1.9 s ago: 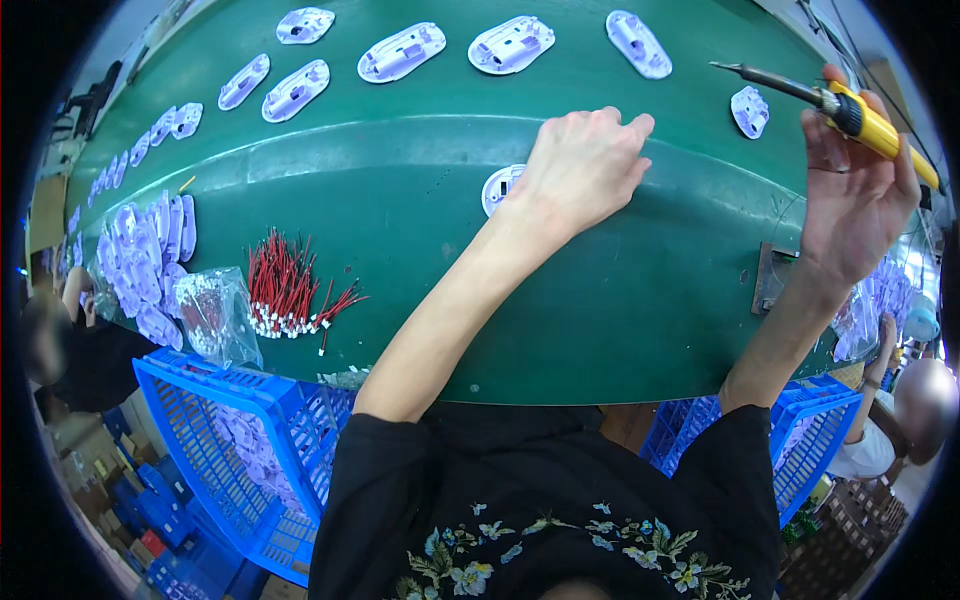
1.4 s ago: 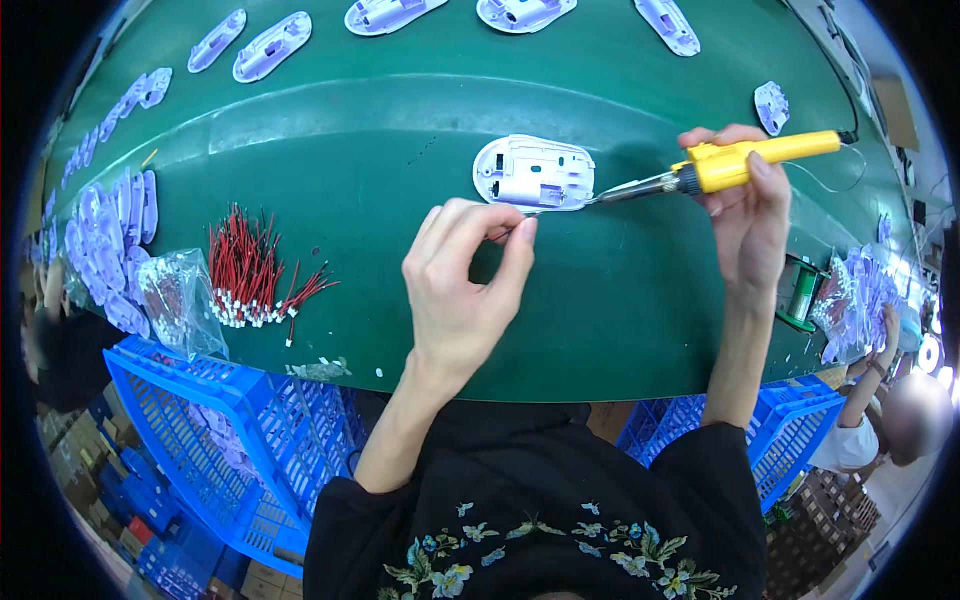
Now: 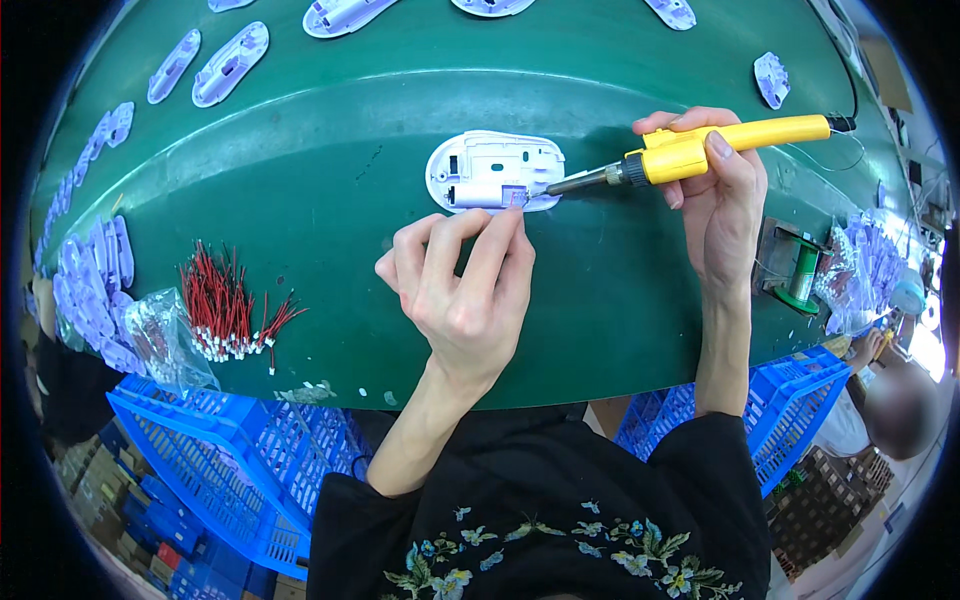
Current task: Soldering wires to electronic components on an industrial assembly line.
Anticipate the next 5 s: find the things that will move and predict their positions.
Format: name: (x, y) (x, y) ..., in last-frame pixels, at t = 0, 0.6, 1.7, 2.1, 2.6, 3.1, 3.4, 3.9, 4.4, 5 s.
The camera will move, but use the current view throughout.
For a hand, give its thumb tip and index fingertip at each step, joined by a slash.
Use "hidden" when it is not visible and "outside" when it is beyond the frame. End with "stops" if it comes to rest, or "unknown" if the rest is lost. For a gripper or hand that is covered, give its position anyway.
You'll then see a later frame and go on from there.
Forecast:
yellow soldering iron: (682, 154) (680, 158) (696, 127) (589, 40) (552, 53) (551, 55) (554, 53) (554, 56) (537, 68) (544, 60)
lavender mouse shell: (495, 172) (495, 172) (489, 179) (471, 184) stops
red and black wire with white plug: (521, 208) (519, 210) (490, 218) (432, 202) (417, 191) stops
left hand: (511, 232)/(512, 214) (507, 230)/(509, 215) (482, 233)/(478, 217) (430, 212)/(420, 207) (413, 208)/(404, 195) stops
right hand: (714, 133)/(676, 119) (714, 134)/(676, 121) (736, 102)/(684, 83) outside/(564, 8) (570, 10)/(530, 26) (569, 15)/(536, 25) (572, 12)/(539, 21) (572, 13)/(530, 25) (549, 29)/(521, 25) (559, 17)/(527, 23)

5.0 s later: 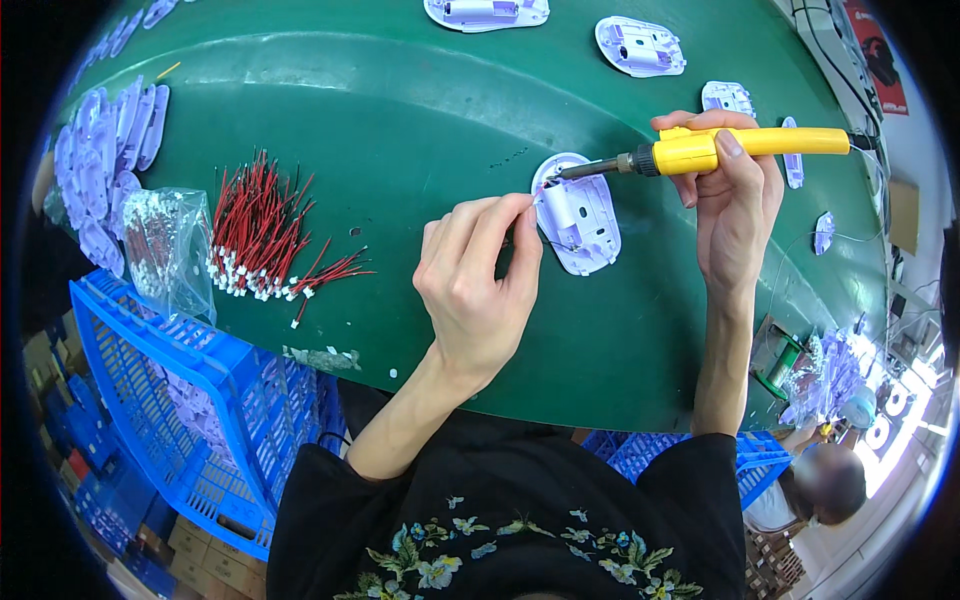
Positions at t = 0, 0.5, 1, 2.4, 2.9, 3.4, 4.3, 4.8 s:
yellow soldering iron: (693, 151) (698, 156) (773, 174) (925, 264) (877, 245) (737, 264) (700, 260) (698, 263)
lavender mouse shell: (576, 213) (576, 213) (578, 214) outside outside hidden hidden hidden
lavender mouse shell: hidden hidden hidden (669, 67) (552, 241) (544, 239) stops
left hand: (523, 212)/(524, 201) (524, 213)/(526, 201) (529, 218)/(526, 205) (676, 97)/(678, 60) (509, 283)/(534, 244) (300, 259)/(298, 255) (521, 301)/(519, 301) (529, 294)/(520, 288)
right hand: (723, 130)/(691, 115) (728, 136)/(694, 118) (817, 173)/(780, 130) (938, 309)/(934, 251) (915, 250)/(895, 182) (763, 265)/(739, 230) (725, 251)/(703, 224) (723, 252)/(703, 228)

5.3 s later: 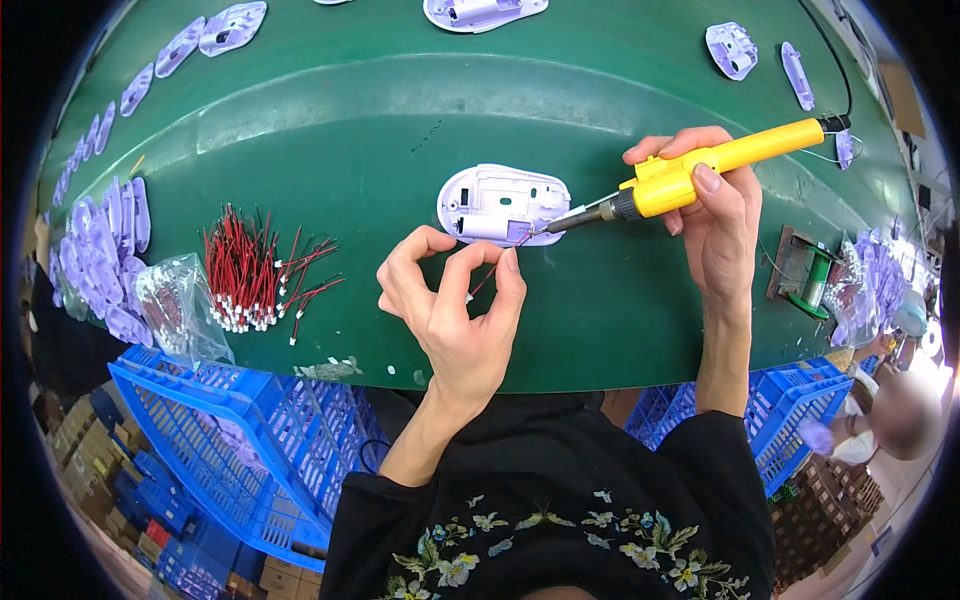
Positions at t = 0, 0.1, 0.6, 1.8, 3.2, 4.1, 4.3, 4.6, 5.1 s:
yellow soldering iron: (670, 183) (668, 183) (719, 173) (572, 105) (573, 105) (604, 91) (650, 73) (739, 83) (767, 94)
lavender mouse shell: (504, 206) (504, 206) (505, 204) (485, 222) stops
red and black wire with white plug: (497, 267) (497, 267) (498, 268) (426, 257) (427, 255) (428, 256) (422, 255) (433, 243) (231, 189)
left hand: (507, 262)/(493, 256) (510, 262)/(494, 256) (510, 260)/(499, 256) (443, 233)/(431, 231) (442, 228)/(430, 229) (441, 229)/(432, 229) (442, 229)/(427, 227) (459, 268)/(431, 232) (274, 238)/(246, 218)
right hand: (693, 161)/(666, 143) (691, 163)/(665, 142) (758, 166)/(716, 133) (586, 60)/(559, 63) (593, 60)/(563, 62) (624, 57)/(588, 48) (687, 38)/(632, 29) (777, 65)/(721, 34) (817, 75)/(750, 38)

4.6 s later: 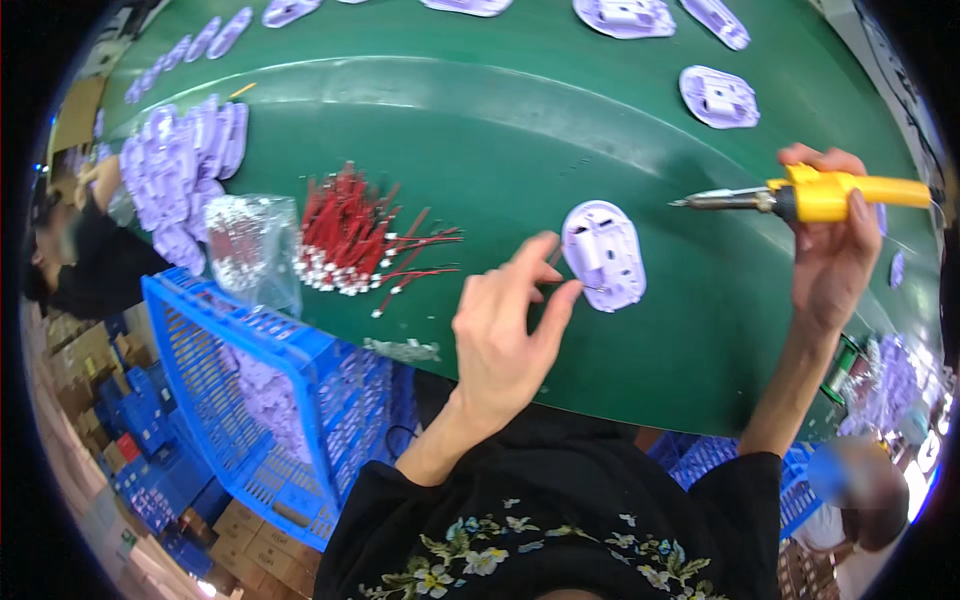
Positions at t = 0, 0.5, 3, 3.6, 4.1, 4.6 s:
yellow soldering iron: (822, 195) (840, 210) (930, 249) (903, 248) (781, 289) (765, 286)
red and black wire with white plug: (554, 259) (365, 147) stops
left hand: (564, 288)/(553, 249) (397, 210)/(375, 182) (609, 310)/(620, 283) (581, 329)/(581, 319) (602, 304)/(599, 298) (595, 316)/(600, 308)
right hand: (853, 189)/(819, 152) (879, 203)/(839, 163) unknown

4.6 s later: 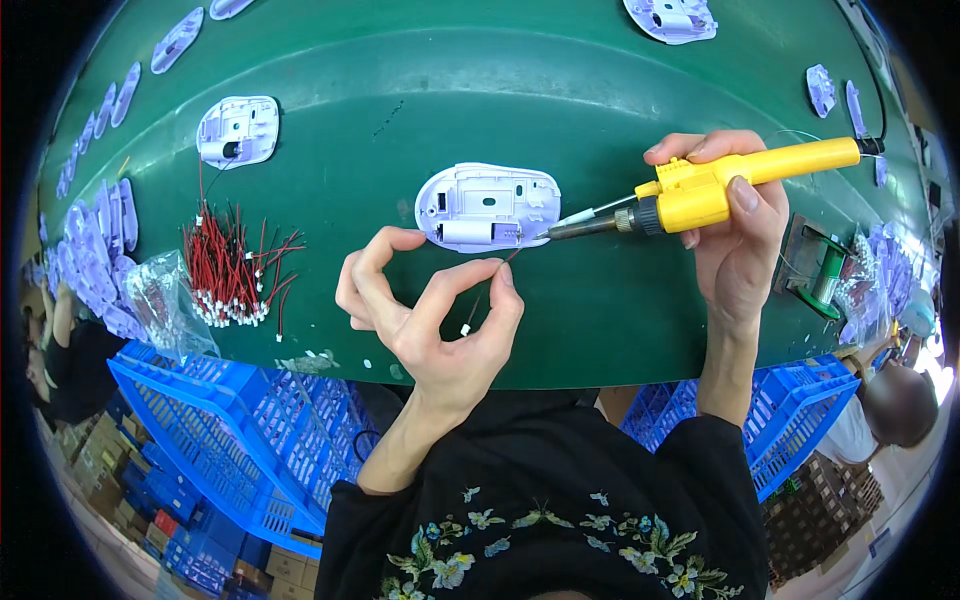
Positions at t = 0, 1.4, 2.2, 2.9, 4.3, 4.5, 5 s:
yellow soldering iron: (696, 195) (682, 194) (688, 191) (724, 191) (602, 131) stops
lavender mouse shell: (487, 207) (494, 203) (495, 193) (496, 191) (486, 247) stops
red and black wire with white plug: (485, 291) (495, 278) (503, 269) (499, 268) (449, 238) stops
left hand: (489, 279)/(486, 270) (504, 269)/(498, 271) (509, 257)/(502, 257) (505, 255)/(498, 251) (442, 253)/(432, 240) stops
right hand: (737, 178)/(694, 142) (724, 175)/(682, 147) (730, 175)/(689, 144) (763, 191)/(722, 146) (636, 89)/(588, 77) stops

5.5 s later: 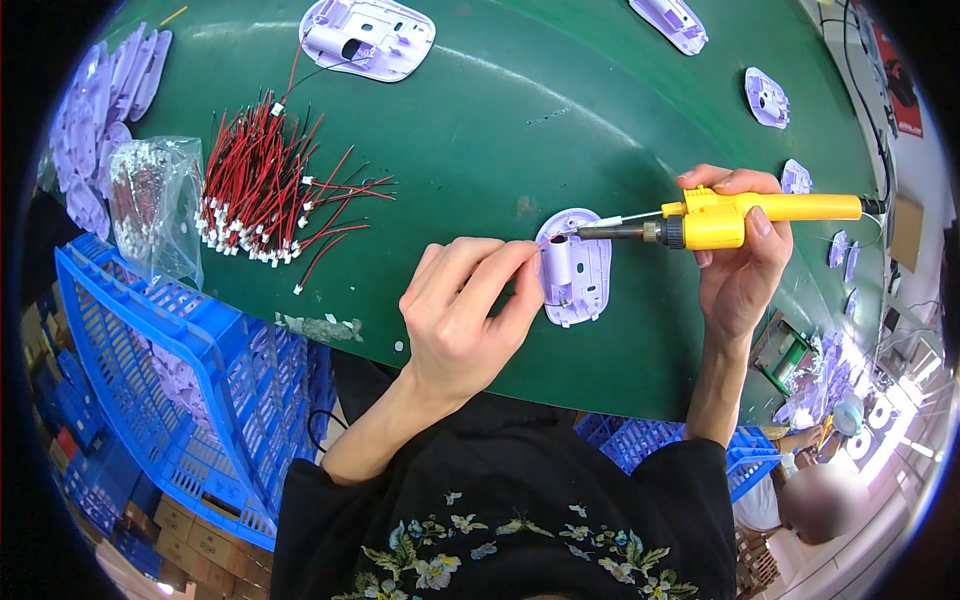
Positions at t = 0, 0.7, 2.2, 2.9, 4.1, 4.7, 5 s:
yellow soldering iron: (715, 220) (711, 219) (811, 223) (880, 269) (827, 289) (755, 276) (742, 269)
lavender mouse shell: (574, 267) (574, 267) (570, 268) (540, 208) (462, 106) stops
red and black wire with white plug: (540, 249) (538, 249) (502, 278) (480, 153) (370, 86) stops
left hand: (519, 257)/(525, 247) (518, 258)/(523, 245) (515, 255)/(521, 242) (471, 155)/(469, 141) (459, 258)/(471, 201) (486, 301)/(499, 299) (525, 297)/(539, 262)
right hand: (754, 211)/(719, 179) (749, 205)/(713, 179) (841, 243)/(814, 178) (899, 294)/(891, 235) (860, 297)/(839, 253) (779, 282)/(753, 244) (768, 274)/(742, 237)

